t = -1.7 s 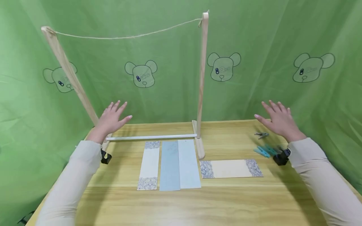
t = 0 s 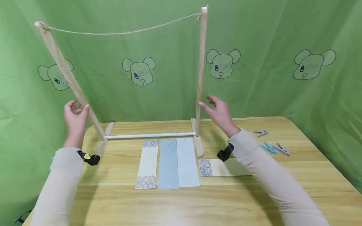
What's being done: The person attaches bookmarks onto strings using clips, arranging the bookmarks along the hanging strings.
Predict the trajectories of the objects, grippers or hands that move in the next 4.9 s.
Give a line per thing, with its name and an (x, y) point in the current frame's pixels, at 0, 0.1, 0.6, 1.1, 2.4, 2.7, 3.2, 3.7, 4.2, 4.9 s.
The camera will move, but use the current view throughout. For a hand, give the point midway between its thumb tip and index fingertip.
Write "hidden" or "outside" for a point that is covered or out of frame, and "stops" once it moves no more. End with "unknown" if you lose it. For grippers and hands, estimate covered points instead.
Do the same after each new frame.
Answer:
wooden rack with string: (150, 135) (150, 135) (150, 135) (151, 135) (169, 134) (174, 134) (180, 134) (185, 134) stops
left hand: (92, 102) (92, 102) (95, 101) (98, 104) (118, 104) (124, 103) (132, 102) (138, 101) (138, 101) (133, 110)
right hand: (212, 99) (209, 99) (206, 94) (209, 94) (232, 94) (238, 93) (248, 93) (255, 93) (254, 93) (259, 103)

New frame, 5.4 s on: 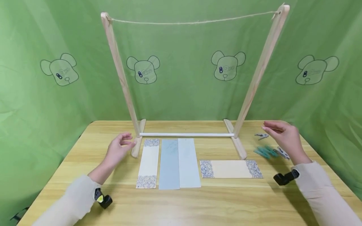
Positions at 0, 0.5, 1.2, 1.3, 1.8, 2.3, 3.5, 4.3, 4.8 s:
cream bookmark with patterned ends: (149, 163) (149, 163) (150, 162) (149, 162) (149, 161) (149, 161) (144, 162) (142, 135) (150, 112)
gray clothespin: (282, 153) (282, 153) (282, 153) (282, 153) (280, 150) (279, 149) (281, 143) (250, 126) (224, 100)
left hand: (143, 138) (152, 161) (153, 165) (153, 165) (152, 164) (151, 165) (144, 160) (139, 137) (147, 119)
right hand: (271, 125) (279, 139) (289, 148) (289, 148) (285, 147) (283, 147) (285, 140) (257, 122) (231, 97)

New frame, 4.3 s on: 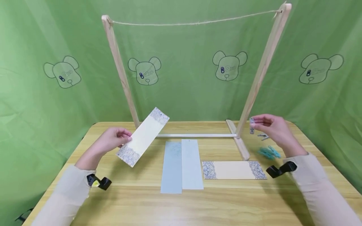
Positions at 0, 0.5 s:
cream bookmark with patterned ends: (144, 136) (152, 113)
gray clothespin: (252, 126) (226, 100)
left hand: (141, 138) (148, 120)
right hand: (259, 122) (233, 97)

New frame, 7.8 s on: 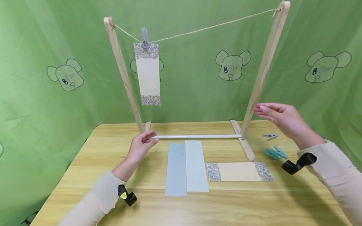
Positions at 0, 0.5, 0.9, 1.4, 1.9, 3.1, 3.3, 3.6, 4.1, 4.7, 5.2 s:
blue bookmark: (176, 169) (176, 169) (176, 169) (177, 168) (175, 168) (167, 165) (167, 165) (163, 163) (164, 152) (170, 139) (173, 126)
teal clothespin: (280, 153) (280, 153) (280, 153) (280, 153) (278, 150) (275, 148) (273, 144) (270, 136) (255, 121) (251, 99) (228, 76)
left hand: (166, 135) (174, 152) (179, 156) (182, 158) (182, 158) (175, 155) (175, 154) (170, 152) (168, 143) (173, 132) (175, 120)
right hand: (266, 107) (276, 128) (282, 138) (286, 143) (284, 147) (278, 145) (279, 142) (276, 132) (261, 115) (257, 94) (234, 71)

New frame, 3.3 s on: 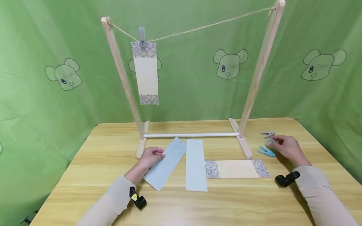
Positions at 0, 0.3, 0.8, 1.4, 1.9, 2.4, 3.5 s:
blue bookmark: (166, 163) (162, 161) (163, 150) (169, 138) (172, 124) (173, 109) hidden
teal clothespin: (270, 142) (267, 134) (253, 119) (248, 97) (225, 75) (207, 45) hidden
left hand: (173, 153) (169, 151) (167, 142) (172, 130) (174, 119) (174, 105) unknown
right hand: (277, 139) (274, 130) (259, 114) (254, 92) (231, 69) (214, 40) unknown

